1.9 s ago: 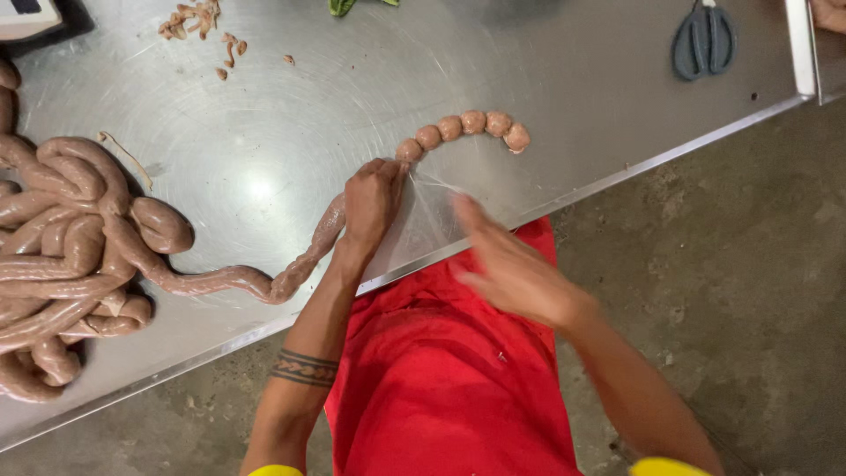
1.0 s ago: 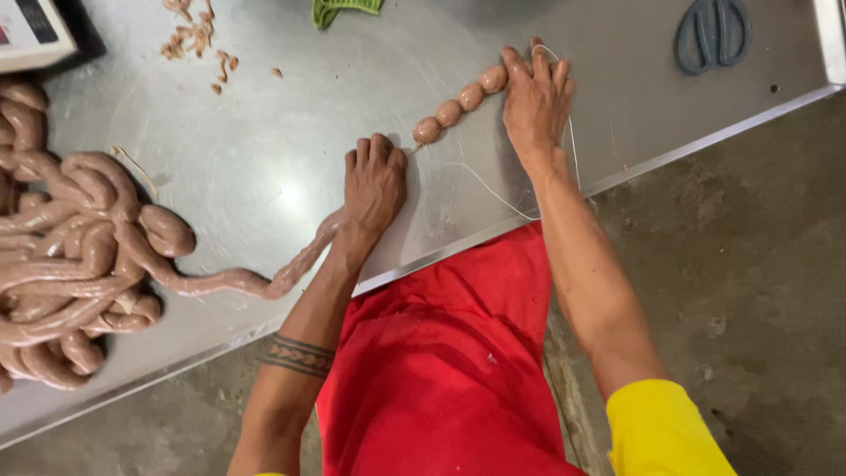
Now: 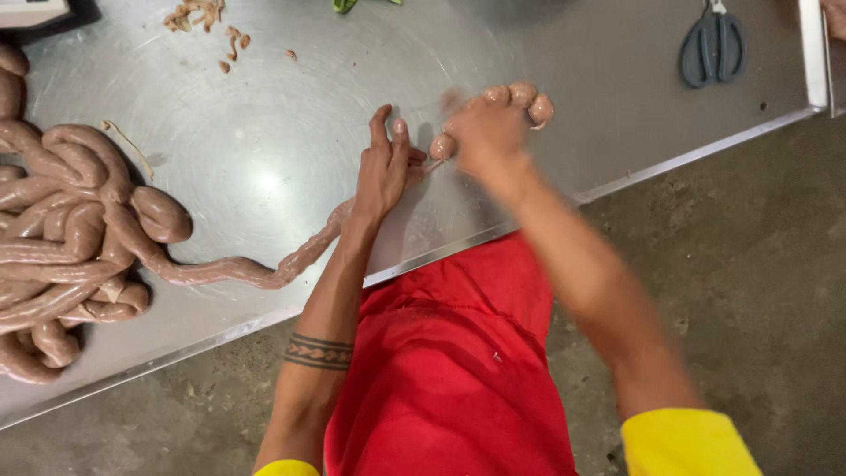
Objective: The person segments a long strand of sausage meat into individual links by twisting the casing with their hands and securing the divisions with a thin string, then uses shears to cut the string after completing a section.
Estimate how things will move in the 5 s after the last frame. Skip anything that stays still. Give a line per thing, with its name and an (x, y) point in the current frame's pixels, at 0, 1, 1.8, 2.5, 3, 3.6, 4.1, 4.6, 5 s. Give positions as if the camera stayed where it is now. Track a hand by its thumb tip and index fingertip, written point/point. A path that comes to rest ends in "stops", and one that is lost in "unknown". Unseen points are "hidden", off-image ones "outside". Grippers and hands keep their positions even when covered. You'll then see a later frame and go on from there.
chain of round sausage links: (494, 97) (481, 112) (477, 104) (495, 95) (487, 76) (527, 62) stops
long smooth sausage strand: (291, 267) (300, 267) (291, 260) (288, 258) (285, 222) (291, 227) (287, 241) stops
thin white string: (438, 165) (514, 162) (557, 270) (481, 184) (481, 184) (481, 184) (481, 184) (481, 184) (486, 176)
left hand: (411, 131)/(390, 111) (410, 131)/(410, 133) (442, 159)/(424, 114) (219, 304)/(203, 311) (286, 299)/(248, 274) (290, 272)/(278, 254) (288, 297)/(271, 286) (274, 308)/(266, 292) (369, 224)/(365, 198)
right hand: (471, 149)/(466, 137) (558, 133)/(582, 113) (677, 355)/(672, 351) (533, 91)/(535, 62) (473, 87)/(477, 58) (302, 196)/(284, 155) (286, 245)/(271, 195) (299, 202)/(281, 154) (529, 197)/(540, 190)

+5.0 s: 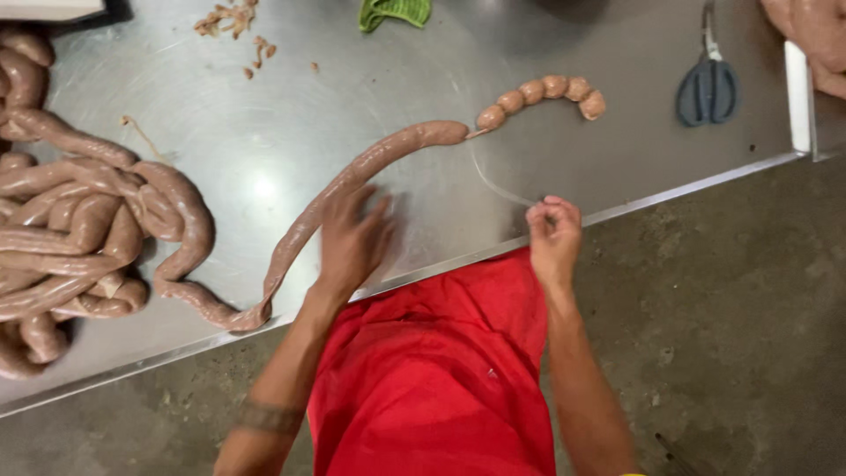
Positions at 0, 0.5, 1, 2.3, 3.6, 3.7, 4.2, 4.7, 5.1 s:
chain of round sausage links: (542, 89) (542, 89) (542, 89) (503, 106) (493, 102) (494, 91) (474, 132) (464, 132) (462, 132)
long smooth sausage strand: (297, 235) (320, 214) (316, 234) (291, 248) (262, 299) (236, 281) (254, 313) (248, 310) (216, 291)
thin white string: (500, 192) (579, 238) (481, 131) (460, 248) (517, 269) (522, 287) (511, 174) (512, 287) (488, 205)
left hand: (385, 227)/(386, 200) (457, 144)/(477, 127) (447, 140)/(444, 98) (412, 137)/(406, 120) (388, 136)/(385, 114) (391, 145)/(406, 128) (381, 182)/(354, 129) (367, 165)/(363, 146) (357, 191)/(363, 152)
right hand: (539, 215)/(549, 209) (742, 386)/(752, 377) (502, 137)/(504, 119) (495, 316)/(486, 280) (661, 417)/(639, 388) (653, 441)/(640, 430) (569, 133)/(589, 89) (671, 404)/(651, 392) (705, 268)/(729, 251)

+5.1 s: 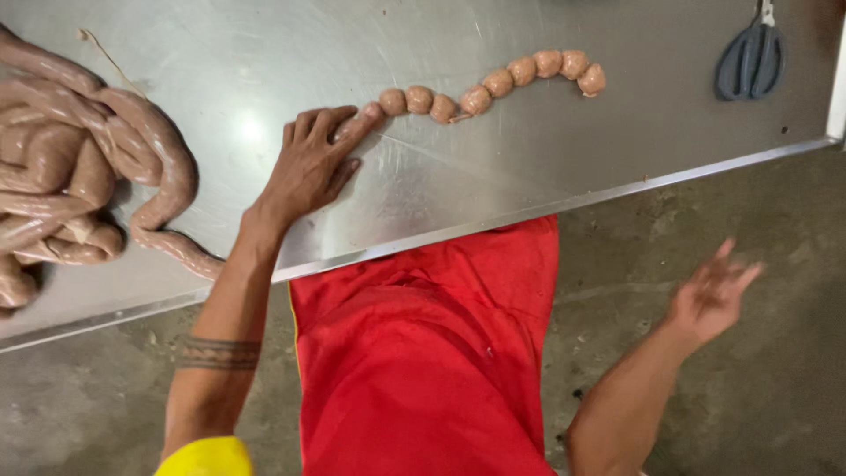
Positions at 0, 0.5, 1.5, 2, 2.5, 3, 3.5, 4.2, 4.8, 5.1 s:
chain of round sausage links: (476, 99) (468, 103) (457, 109) (454, 104) (457, 108) (443, 117) (473, 130) (474, 138) (438, 37) (452, 65)
long smooth sausage strand: (198, 262) (233, 279) (222, 275) (203, 261) (215, 264) (197, 248) (192, 238) (190, 239) (167, 244) (160, 239)
thin white string: (496, 178) (500, 222) (510, 197) (504, 272) (557, 123) (499, 239) (530, 181) (517, 252) (527, 130) (548, 255)
left hand: (355, 160)/(364, 117) (336, 142)/(321, 125) (328, 180)/(297, 149) (332, 167)/(333, 147) (322, 172)/(317, 167) (330, 165)/(326, 170) (345, 199)/(352, 191) (355, 213)/(351, 205) (319, 143)/(352, 114) (326, 147)/(357, 129)
right hand: (717, 265)/(743, 249) (423, 269)/(407, 215) (366, 183)/(356, 154) (645, 422)/(634, 400) (598, 107)/(635, 74) (620, 311)/(609, 301) (671, 332)/(665, 317) (580, 149)/(617, 114) (582, 222)/(615, 191) (710, 364)/(706, 343)

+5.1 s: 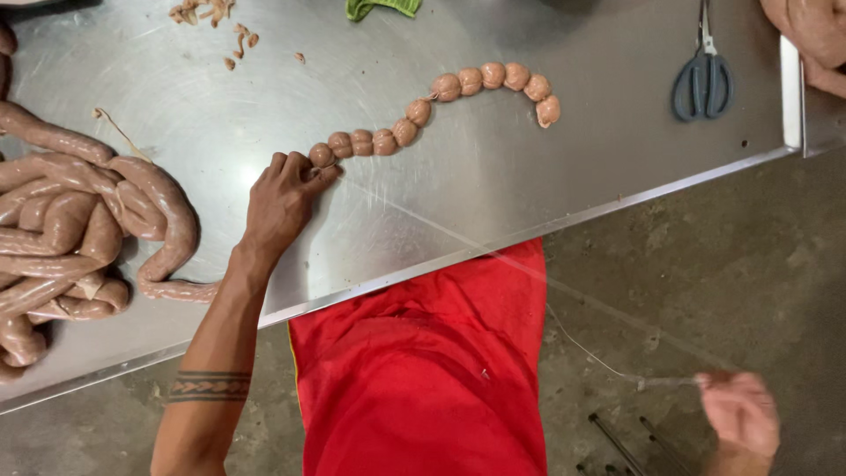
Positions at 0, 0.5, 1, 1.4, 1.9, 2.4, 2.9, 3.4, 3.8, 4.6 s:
chain of round sausage links: (423, 108) (433, 123) (428, 139) (425, 138) (421, 137) (414, 140) (400, 126) (401, 137) (378, 122) hidden
long smooth sausage strand: (159, 287) (168, 277) (164, 282) (165, 266) (149, 275) (156, 283) (157, 269) (157, 269) (157, 269) (195, 280)
thin white string: (529, 272) (462, 183) (495, 254) (508, 287) (480, 168) (480, 168) (480, 168) (480, 168) (481, 181) (442, 234)
blue-gray handled scissors: (703, 74) (703, 74) (703, 74) (703, 74) (697, 60) (548, 139) (313, 262) (581, 140) (712, 47) (712, 47)
left hand: (313, 189)/(341, 171) (292, 179)/(280, 148) (314, 174)/(307, 138) (342, 160)/(322, 140) (314, 214)/(303, 202) (295, 229)/(295, 227) (289, 233)/(283, 242) (340, 202)/(303, 164) (376, 137)/(366, 134) (292, 315)/(267, 311)
right hand: (704, 369)/(698, 348) (487, 116)/(488, 77) (635, 329)/(624, 313) (640, 321)/(631, 325) (673, 79)/(699, 81) unknown

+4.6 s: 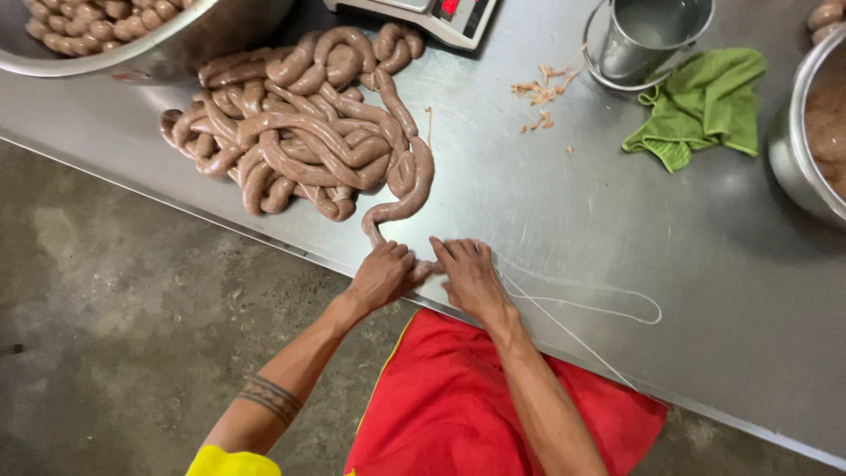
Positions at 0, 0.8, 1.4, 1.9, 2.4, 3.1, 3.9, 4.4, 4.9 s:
long smooth sausage strand: (383, 214) (613, 168) (616, 180) (493, 273) (582, 152) (578, 152) (588, 157) (600, 145) (588, 149)
thin white string: (582, 307) (817, 460) (766, 393) (743, 393) (610, 364) (634, 369) (642, 364) (651, 311) (602, 357)
left hand: (423, 283)/(412, 267) (585, 190)/(606, 133) (502, 157)/(493, 147) (386, 140)/(382, 140) (512, 227)/(531, 208) (614, 310)/(607, 306) (583, 297)/(581, 298) (584, 322)/(596, 318) (578, 303)/(570, 302)
right hand: (452, 286)/(445, 247) outside (752, 313)/(772, 314) (730, 316)/(735, 309) (608, 411)/(594, 395) (672, 395)/(668, 383) (664, 407)/(654, 398) (613, 330)/(617, 304) (599, 383)/(608, 356)

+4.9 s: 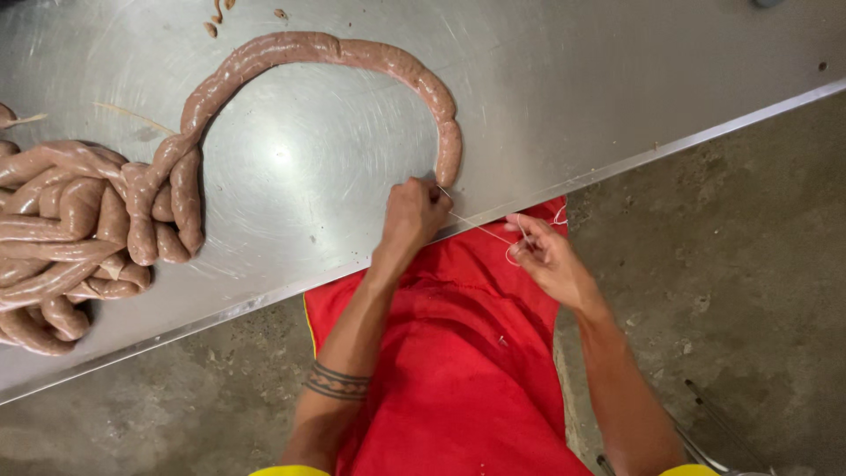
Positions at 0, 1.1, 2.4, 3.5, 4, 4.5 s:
long smooth sausage strand: (291, 48) (295, 53) (329, 154) (368, 164) (381, 160) (364, 167)
thin white string: (489, 234) (539, 227) (571, 133) (637, 142) (660, 109) (660, 109)
blue-gray handled scissors: (768, 3) (768, 3) (768, 3) (768, 3) (768, 3) outside
left hand: (442, 194)/(436, 197) (365, 188)/(350, 167) (314, 211)/(293, 188) (537, 136)/(541, 68) (541, 133)/(509, 108) (505, 120)/(495, 125)
right hand: (510, 249)/(505, 215) (635, 226)/(626, 223) (293, 215)/(280, 184) (631, 192)/(632, 186) (674, 151)/(679, 139) (677, 8)/(706, 6)

